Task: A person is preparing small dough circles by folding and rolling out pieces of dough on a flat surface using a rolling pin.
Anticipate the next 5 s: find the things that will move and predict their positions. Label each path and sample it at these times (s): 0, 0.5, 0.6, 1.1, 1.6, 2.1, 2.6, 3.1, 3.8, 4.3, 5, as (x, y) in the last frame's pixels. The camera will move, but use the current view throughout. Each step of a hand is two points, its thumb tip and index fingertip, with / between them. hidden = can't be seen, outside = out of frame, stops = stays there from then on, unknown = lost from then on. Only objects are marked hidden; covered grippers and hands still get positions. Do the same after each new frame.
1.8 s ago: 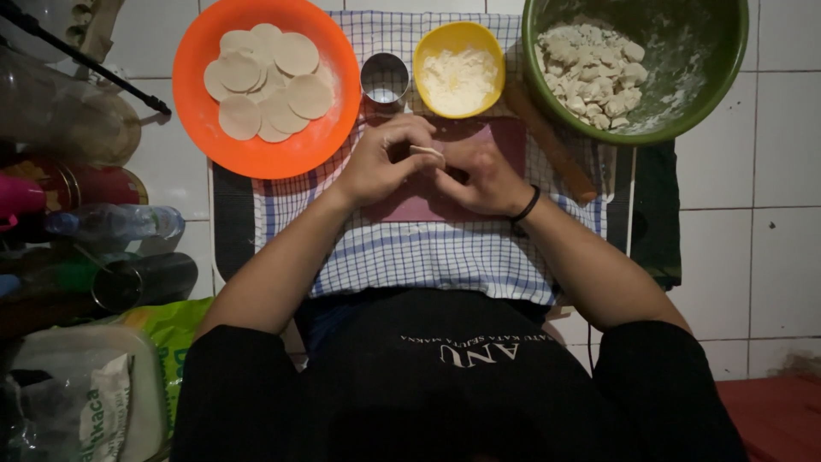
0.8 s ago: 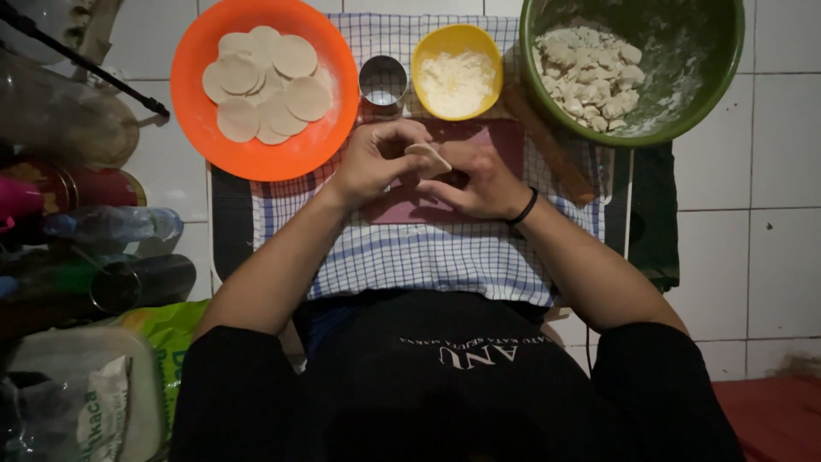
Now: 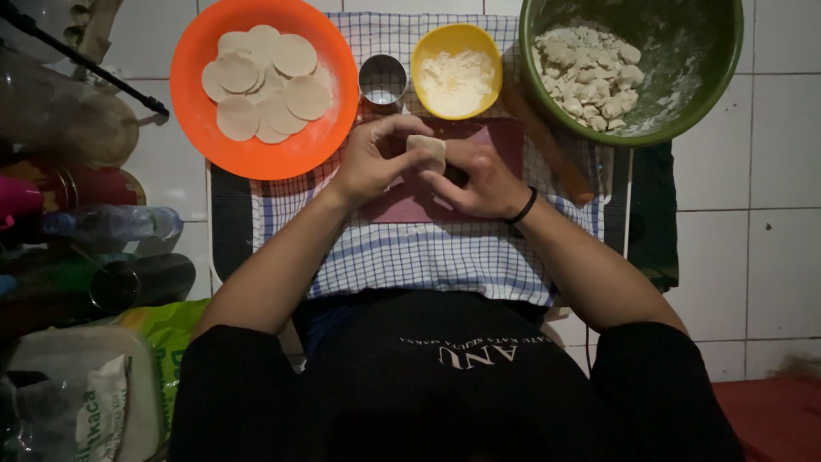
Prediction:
left hand: (432, 157)/(431, 133) (430, 159)/(425, 154) (430, 156)/(429, 152) (430, 156)/(430, 149) (432, 167)/(428, 158) (425, 134)/(428, 133) (428, 151)/(432, 144) (429, 155)/(425, 155) (426, 155)/(419, 152) (421, 144)/(419, 151) (424, 153)/(421, 154)
right hand: (421, 174)/(437, 177) (427, 166)/(439, 167) (427, 163)/(440, 175) (422, 169)/(436, 181) (429, 166)/(435, 175) (426, 163)/(442, 170) (432, 155)/(454, 169) (424, 171)/(440, 181) (421, 175)/(426, 180) (417, 183)/(432, 187) (419, 178)/(436, 187)

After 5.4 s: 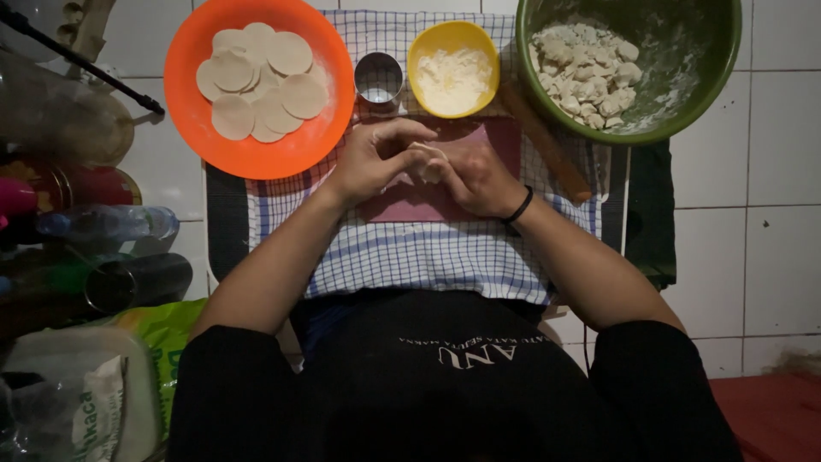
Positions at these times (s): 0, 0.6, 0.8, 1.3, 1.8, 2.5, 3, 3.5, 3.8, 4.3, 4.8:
flat piece of dough: (427, 159) (430, 160) (428, 159) (425, 155) (425, 157) (421, 164) (424, 152) (429, 166) (435, 163) (432, 153) (432, 143)
left hand: (426, 154)/(431, 139) (426, 155)/(427, 153) (431, 158)/(433, 144) (426, 153)/(424, 150) (435, 163)/(430, 155) (427, 158)/(419, 158) (420, 148)/(426, 134) (426, 148)/(430, 153) (427, 147)/(432, 155) (432, 149)/(430, 146) (423, 149)/(422, 141)
right hand: (423, 161)/(438, 181) (432, 152)/(447, 175) (434, 153)/(452, 176) (424, 161)/(436, 168) (433, 162)/(431, 161) (419, 180)/(432, 181) (436, 162)/(447, 172) (434, 160)/(428, 167) (430, 159)/(441, 178) (433, 157)/(447, 181) (424, 164)/(438, 174)

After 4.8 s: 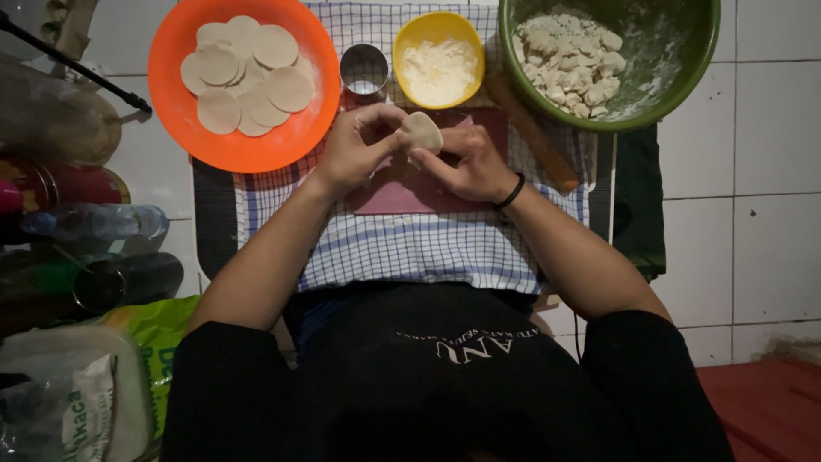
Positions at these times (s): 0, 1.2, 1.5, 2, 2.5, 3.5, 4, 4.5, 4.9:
flat piece of dough: (421, 133) (420, 136) (416, 131) (419, 128) (420, 127) (412, 146) (419, 148) (427, 152) (416, 150)
right hand: (414, 155)/(428, 166) (413, 156)/(421, 162) (412, 157)/(423, 160) (419, 153)/(418, 144) (423, 139)/(430, 138) (430, 149)/(420, 144) (427, 148)/(425, 144) (425, 148)/(432, 149) (426, 152)/(421, 125)

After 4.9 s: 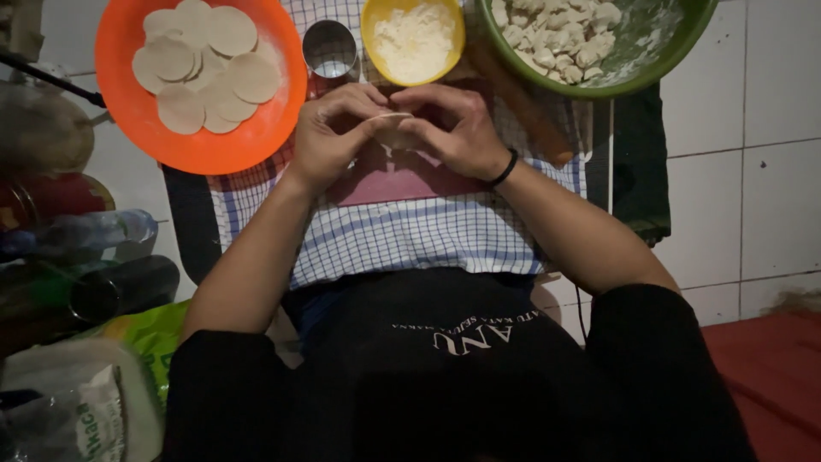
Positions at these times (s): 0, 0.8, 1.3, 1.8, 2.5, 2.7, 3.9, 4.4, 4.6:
flat piece of dough: (393, 128) (397, 126) (403, 128) (402, 121) (401, 113) (404, 126) (396, 111) (400, 123) (400, 121)
left hand: (387, 126)/(383, 124) (391, 138)/(396, 118) (391, 134)/(392, 124) (400, 145)/(399, 124) (397, 104)/(392, 107) (398, 110)/(397, 105) (407, 115)/(394, 95) (398, 114)/(397, 108) (401, 119)/(399, 109)
right hand: (404, 129)/(396, 100) (407, 137)/(400, 112) (423, 132)/(418, 123) (409, 126)/(414, 114) (410, 116)/(414, 105) (411, 124)/(416, 120) (396, 122)/(389, 79) (402, 133)/(382, 85) (411, 130)/(378, 89)

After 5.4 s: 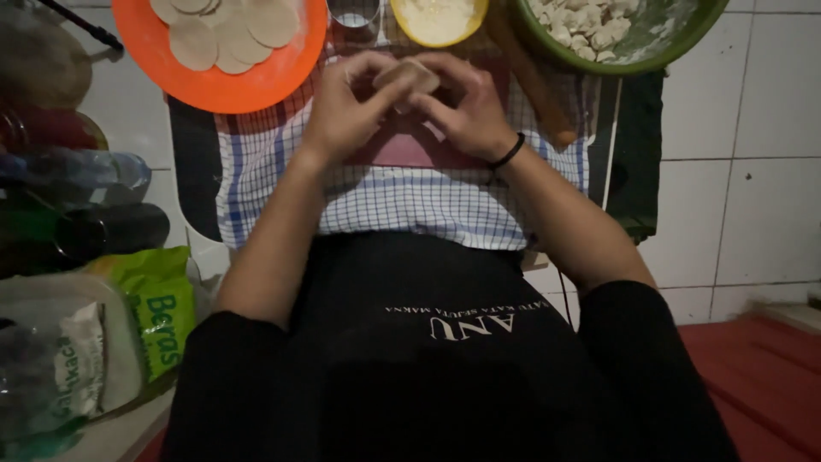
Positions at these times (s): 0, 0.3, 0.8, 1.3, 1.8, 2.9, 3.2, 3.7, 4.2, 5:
flat piece of dough: (407, 82) (404, 91) (406, 78) (402, 87) (406, 113) (417, 121) stops
wooden rolling pin: (531, 80) (531, 80) (531, 80) (531, 80) (531, 80) (471, 112) (437, 134) (432, 114) (427, 131) (437, 132)
left hand: (409, 88)/(410, 75) (404, 99)/(401, 85) (405, 87)/(403, 77) (401, 83)/(403, 86) (403, 95)/(396, 102) (417, 135)/(409, 81) (424, 168)/(399, 98) (417, 120)/(394, 67) (409, 167)/(392, 111) (420, 132)/(419, 109)
right hand: (413, 104)/(408, 64) (419, 107)/(408, 65) (417, 100)/(409, 87) (411, 102)/(409, 95) (428, 103)/(420, 93) (501, 127)/(486, 97) (462, 130)/(442, 113) (431, 128)/(459, 65) (428, 172)/(450, 108) (458, 139)/(455, 115)

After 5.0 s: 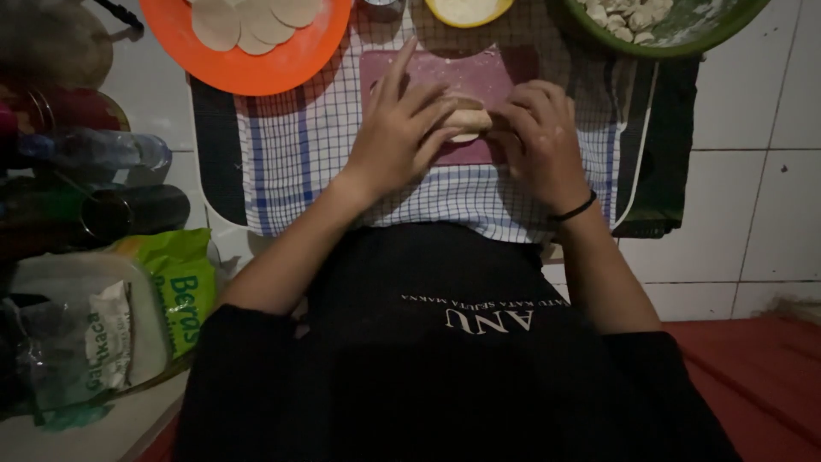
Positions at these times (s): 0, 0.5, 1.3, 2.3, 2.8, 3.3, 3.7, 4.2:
flat piece of dough: (463, 121) (462, 122) (429, 102) (431, 105) (429, 104) (401, 100) (396, 104) (436, 108)
wooden rolling pin: (468, 119) (478, 138) (558, 96) hidden hidden (576, 92) stops
left hand: (456, 124)/(457, 99) (451, 114)/(451, 89) (423, 93)/(425, 82) (424, 99)/(430, 87) (433, 104)/(430, 84) (400, 95)/(397, 69) (395, 93)/(393, 67) (435, 89)/(441, 57)
right hand: (495, 131)/(495, 107) (492, 140)/(488, 133) (540, 97)/(544, 67) (451, 2)/outside unknown

